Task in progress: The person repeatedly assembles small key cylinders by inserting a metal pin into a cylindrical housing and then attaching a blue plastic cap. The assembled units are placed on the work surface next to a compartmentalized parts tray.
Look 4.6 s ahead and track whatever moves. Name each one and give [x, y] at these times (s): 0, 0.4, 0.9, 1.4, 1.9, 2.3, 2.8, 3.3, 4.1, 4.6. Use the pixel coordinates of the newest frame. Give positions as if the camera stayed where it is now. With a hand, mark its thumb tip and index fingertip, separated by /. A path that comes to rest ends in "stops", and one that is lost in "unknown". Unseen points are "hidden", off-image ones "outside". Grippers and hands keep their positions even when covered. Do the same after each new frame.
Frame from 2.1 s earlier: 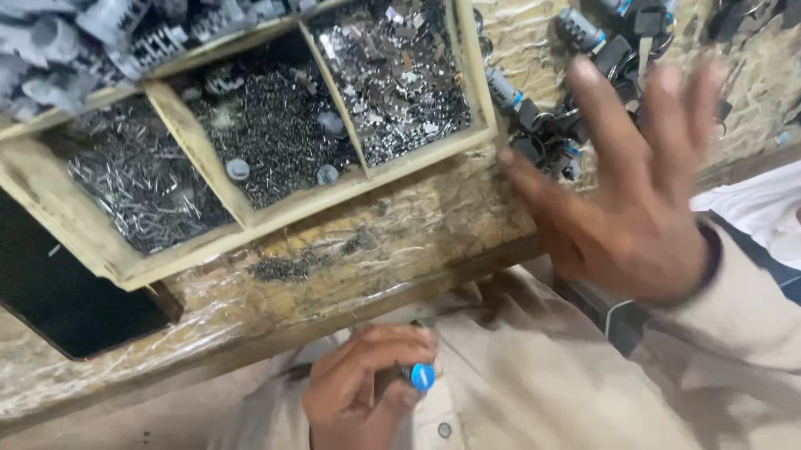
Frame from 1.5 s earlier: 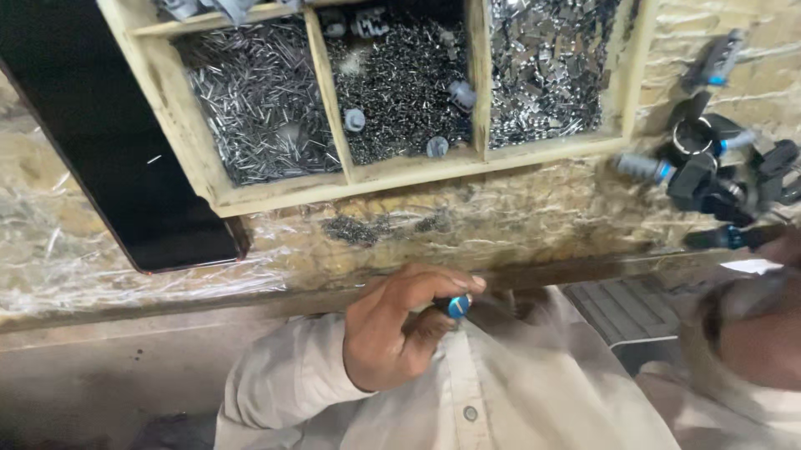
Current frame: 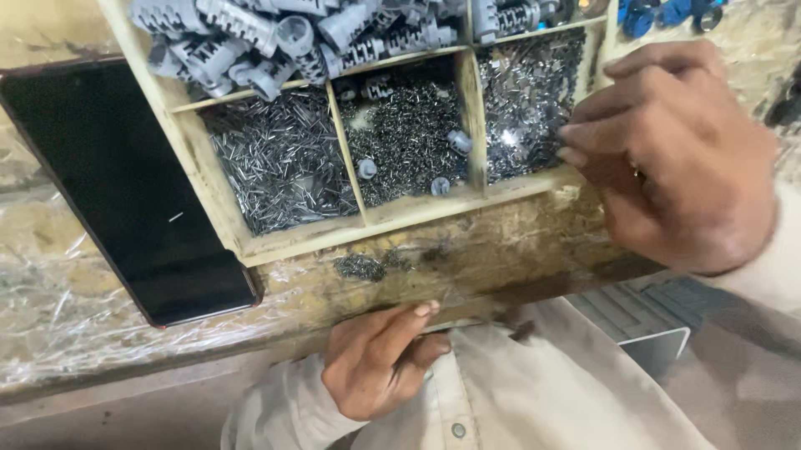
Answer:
small metal shutter plate: hidden [451, 378] [428, 416] [429, 377] [455, 348] [465, 356] hidden hidden [439, 345] [449, 349]
left hand: [450, 340]/[422, 305] [440, 393]/[427, 383] [412, 411]/[417, 404] [417, 379]/[420, 367] [449, 356]/[445, 351] [454, 358]/[444, 348] [419, 338]/[412, 328] [413, 329]/[413, 317] [433, 346]/[429, 339] [438, 355]/[434, 344]
right hand: [574, 171]/[568, 154] [496, 337]/[495, 305] [484, 283]/[468, 267] [493, 349]/[475, 336] [490, 340]/[482, 334] [485, 346]/[482, 339] [383, 204]/[351, 182] [356, 220]/[335, 218] [478, 338]/[483, 335] [467, 342]/[469, 338]

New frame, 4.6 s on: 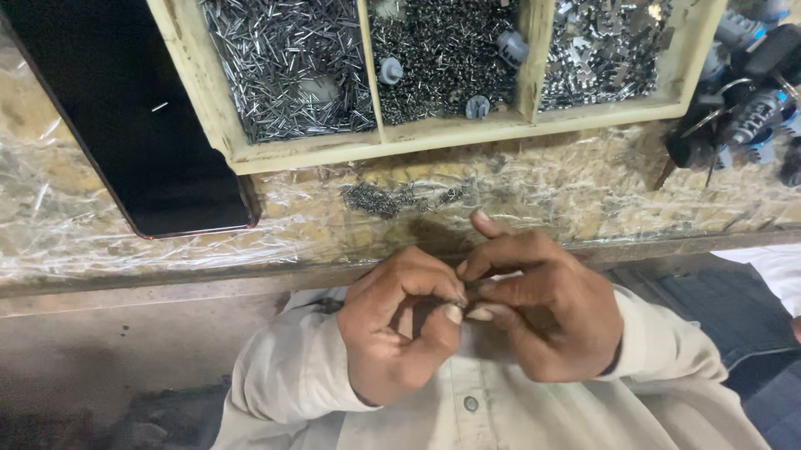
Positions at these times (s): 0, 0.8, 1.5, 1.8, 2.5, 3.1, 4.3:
small metal shutter plate: [459, 304] [458, 316] [457, 328] [460, 327] hidden hidden hidden
grey cylinder housing: hidden hidden [475, 308] [474, 324] [465, 335] [497, 292] [454, 298]
left hand: [446, 308]/[444, 296] [441, 290]/[444, 278] [436, 324]/[445, 315] [448, 331]/[442, 325] [442, 340]/[433, 331] [505, 333]/[489, 297] [452, 301]/[446, 293]
right hand: [481, 298]/[485, 294] outside [489, 313]/[483, 281] [497, 310]/[482, 291] [483, 335]/[472, 298] [474, 301]/[487, 294] outside

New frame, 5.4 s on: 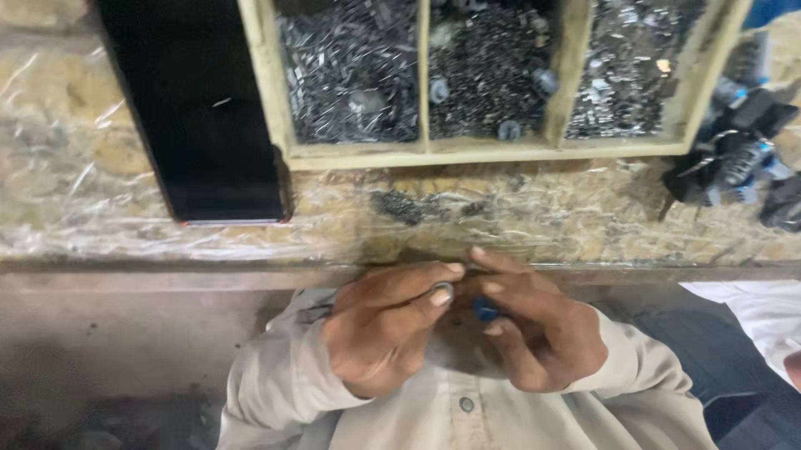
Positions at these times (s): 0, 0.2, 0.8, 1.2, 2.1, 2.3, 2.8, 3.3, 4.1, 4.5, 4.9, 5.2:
bunch of black keys with cylinders: [732, 146] [732, 146] [732, 146] [717, 150] [669, 182] [666, 184] [678, 182] [688, 163] [562, 242] [599, 246] [588, 241] [658, 206]
grey cylinder housing: [443, 292] [443, 311] [442, 357] [453, 333] [493, 307] [495, 300] [491, 302] [489, 304] hidden hidden hidden hidden
blue plastic cap: [486, 307] [470, 310] [465, 363] [466, 340] [503, 311] [505, 305] [498, 307] [496, 309] [510, 312] [516, 313] hidden hidden
left hand: [432, 296]/[435, 293] [443, 307]/[444, 301] [453, 359]/[452, 333] [468, 347]/[468, 323] [505, 316]/[512, 291] [502, 312]/[512, 286] [501, 315]/[508, 286] [499, 316]/[507, 288] [496, 318]/[511, 296] [501, 320]/[524, 292] [505, 330]/[524, 300] [492, 337]/[479, 276]
right hand: [500, 313]/[500, 277] [481, 323]/[495, 291] [474, 357]/[484, 366] [623, 218]/[670, 188] [596, 255]/[633, 245] [669, 252]/[702, 248] [610, 230]/[656, 220] [625, 234]/[668, 236] [567, 340]/[511, 298] [565, 349]/[526, 293] [535, 333]/[541, 279] [790, 247]/[780, 217]

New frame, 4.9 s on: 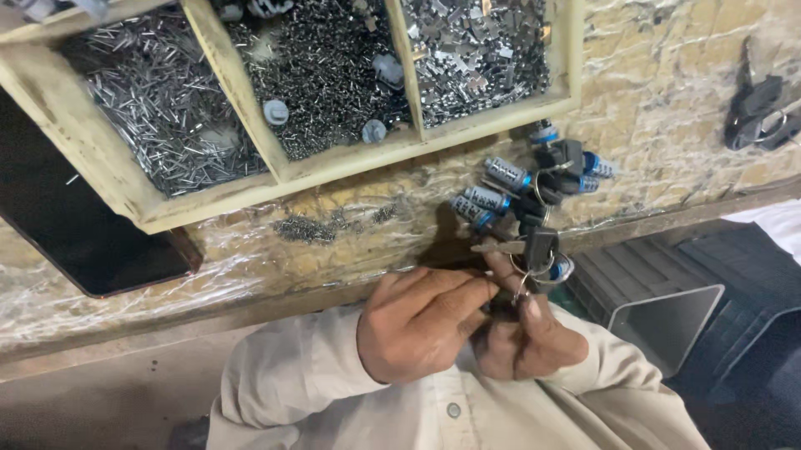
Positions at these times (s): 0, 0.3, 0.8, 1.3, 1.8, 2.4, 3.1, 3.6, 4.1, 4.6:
bunch of black keys with cylinders: [538, 206] [535, 176] stops
small metal shutter plate: hidden hidden hidden hidden [535, 64] [444, 230] [358, 385] [391, 381] hidden hidden
left hand: [478, 315]/[483, 283] [452, 330]/[415, 274] [420, 304]/[392, 276] [420, 304]/[396, 272] [427, 304]/[400, 277] [431, 334]/[421, 302] [371, 385]/[359, 371] [375, 382]/[382, 373] [396, 334]/[395, 325] [393, 336]/[389, 328]
right hand: [519, 307]/[515, 249] [756, 168]/[743, 133] [564, 104]/[547, 72] [535, 79]/[493, 53] [566, 64]/[553, 44] [520, 197]/[505, 199] [434, 261]/[414, 223] [496, 236]/[503, 226] [466, 235]/[469, 227] [459, 341]/[443, 330]

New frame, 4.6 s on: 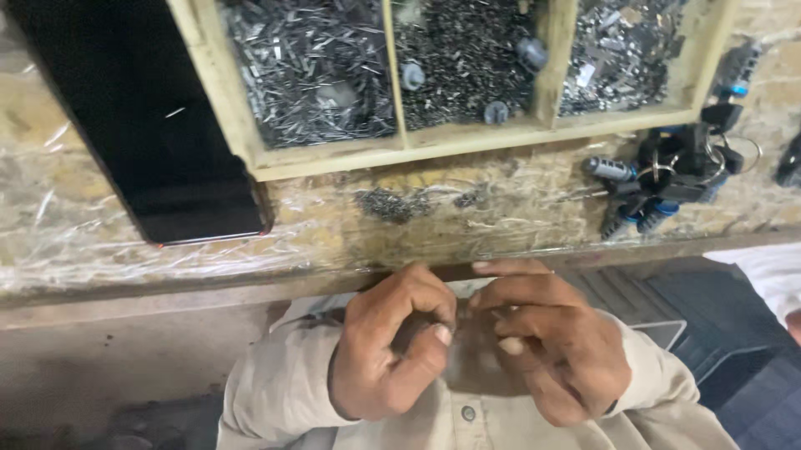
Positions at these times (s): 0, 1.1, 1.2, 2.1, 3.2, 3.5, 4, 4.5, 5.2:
small metal shutter plate: hidden hidden hidden [440, 311] [456, 317] [464, 318] [459, 310] [461, 291] [467, 342]
left hand: [436, 327]/[435, 319] [428, 298]/[428, 288] [433, 292]/[431, 282] [423, 312]/[425, 304] [455, 320]/[453, 308] [458, 319]/[457, 306] [447, 308]/[450, 299] [443, 290]/[450, 280] [458, 341]/[464, 334]
right hand: [502, 339]/[495, 326] [364, 165]/[339, 126] [402, 136]/[361, 97] [456, 315]/[478, 289] [464, 306]/[490, 304] [499, 316]/[503, 304] [539, 220]/[578, 180] outside [509, 319]/[505, 292]

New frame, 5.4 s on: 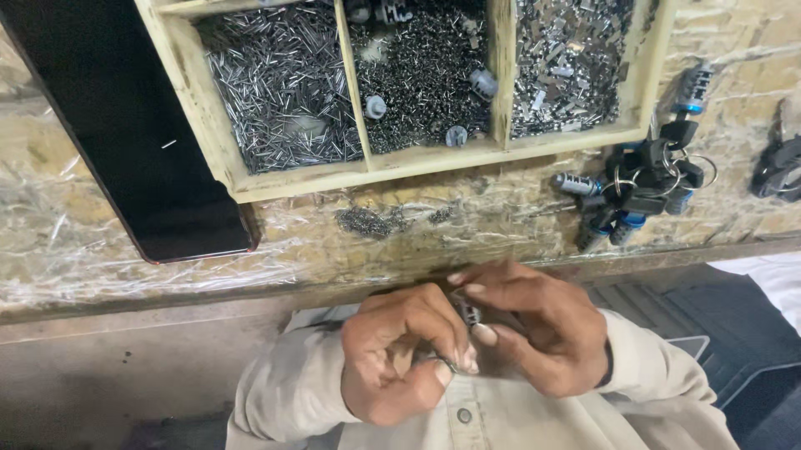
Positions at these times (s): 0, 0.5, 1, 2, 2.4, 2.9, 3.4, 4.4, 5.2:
bunch of black keys with cylinders: [647, 181] [647, 181] [647, 181] [647, 181] [647, 181] [647, 181] [647, 181] [647, 181] [583, 224]
small metal shutter plate: [451, 365] [430, 362] [442, 353] hidden hidden hidden hidden hidden hidden
grey cylinder housing: [468, 311] [471, 342] [470, 349] [462, 366] [458, 374] [458, 353] [425, 307] hidden [473, 300]
blue plastic cap: hidden hidden hidden hidden [749, 23] [731, 21] [463, 295] hidden [485, 300]
left hand: [438, 362]/[443, 355] [417, 359]/[428, 354] [425, 358]/[424, 350] [428, 381]/[428, 369] [453, 371]/[452, 364] [449, 355]/[448, 345] [420, 319]/[418, 314] [480, 378]/[483, 349] [482, 302]/[481, 279]
right hand: [498, 324]/[488, 297] [487, 327]/[476, 296] [488, 340]/[468, 319] [704, 101]/[739, 30] [715, 88]/[748, 77] [773, 84]/[777, 63] [487, 312]/[482, 283] [504, 377]/[505, 353] [547, 302]/[544, 288]

